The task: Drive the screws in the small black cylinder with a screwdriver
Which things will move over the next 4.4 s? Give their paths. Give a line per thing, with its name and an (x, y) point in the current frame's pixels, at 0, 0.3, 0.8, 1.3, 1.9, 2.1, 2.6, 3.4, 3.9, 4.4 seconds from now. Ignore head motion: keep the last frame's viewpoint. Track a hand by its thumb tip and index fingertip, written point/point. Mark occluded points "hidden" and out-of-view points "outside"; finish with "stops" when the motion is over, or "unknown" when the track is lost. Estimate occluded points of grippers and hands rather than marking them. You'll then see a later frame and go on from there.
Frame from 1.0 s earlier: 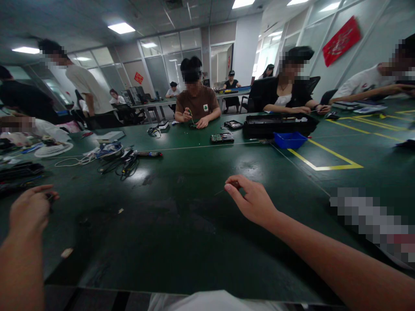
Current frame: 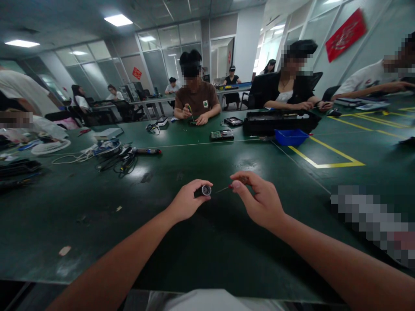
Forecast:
right hand: (234, 183)/(230, 180) (231, 186)/(228, 179) (228, 185)/(235, 191) (230, 191)/(224, 188) (229, 188)/(222, 185) (228, 190)/(221, 177) (228, 191)/(223, 181) (228, 190)/(224, 179) (230, 186)/(224, 178) (229, 184)/(224, 178)

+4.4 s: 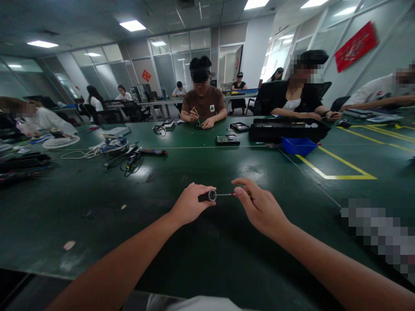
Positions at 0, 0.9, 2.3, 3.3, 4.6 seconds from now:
small red and gold screwdriver: (233, 195) (234, 196) (236, 192) (235, 192) (237, 187)
right hand: (237, 190)/(231, 183) (239, 189)/(231, 186) (239, 185)/(237, 191) (240, 188)/(237, 183) (241, 180)/(239, 184)

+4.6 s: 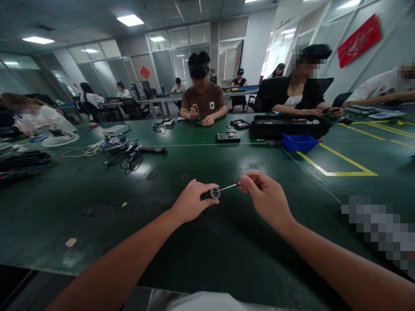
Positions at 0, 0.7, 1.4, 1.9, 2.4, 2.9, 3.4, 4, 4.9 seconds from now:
small red and gold screwdriver: (238, 183) (233, 191) (235, 192) (237, 192) (237, 192) (236, 190) (235, 186) (239, 183) (239, 183)
right hand: (241, 176)/(240, 181) (237, 190)/(233, 191) (237, 187)/(231, 188) (238, 187)/(231, 184) (238, 185)/(232, 180) (241, 185)/(236, 179) (237, 183)/(237, 182) (244, 175)/(241, 178) (244, 177)/(241, 182)

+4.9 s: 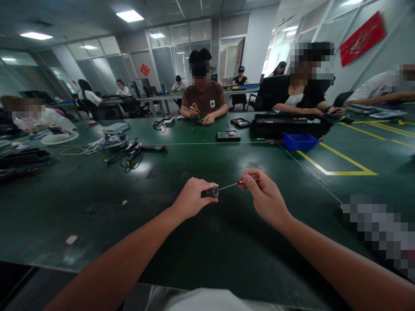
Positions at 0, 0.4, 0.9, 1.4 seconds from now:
small black cylinder with silver rim: (210, 192) (210, 191) (201, 178) (214, 197)
small round connector insert: (216, 191) (220, 192) (222, 201) hidden
left hand: (218, 201)/(219, 187) (219, 199)/(218, 186) (208, 180)/(208, 174) (225, 202)/(224, 200)

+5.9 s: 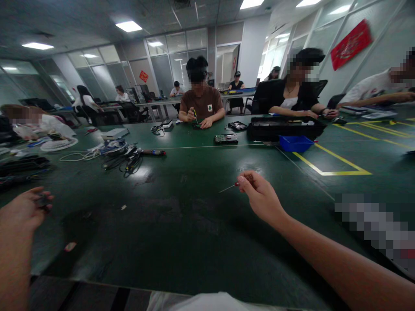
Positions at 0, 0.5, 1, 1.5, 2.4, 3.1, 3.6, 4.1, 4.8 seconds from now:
small black cylinder with silver rim: (43, 202) (159, 167) (210, 190) stops
left hand: (51, 193)/(48, 188) (162, 166)/(162, 156) (214, 196)/(220, 185) (216, 198)/(219, 184) (216, 200)/(219, 187) stops
right hand: (238, 178)/(236, 181) (240, 179)/(238, 177) (244, 180)/(240, 177) (236, 184)/(239, 187) (238, 185)/(231, 187) (237, 186)/(235, 183) (247, 172)/(242, 177) (240, 179)/(236, 182) (239, 182)/(233, 186)

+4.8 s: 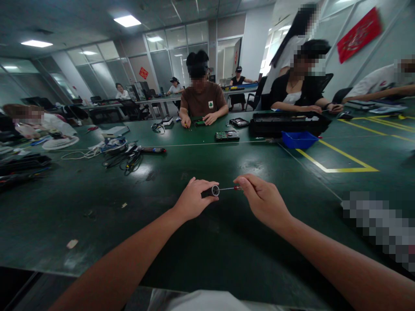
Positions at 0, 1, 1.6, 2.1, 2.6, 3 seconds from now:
small red and gold screwdriver: (236, 188) (242, 180) (236, 186) (241, 183) stops
right hand: (240, 180)/(234, 184) (246, 169)/(244, 176) (239, 181)/(237, 184) (244, 177)/(242, 181) (241, 180)/(240, 184) (241, 179)/(241, 182)

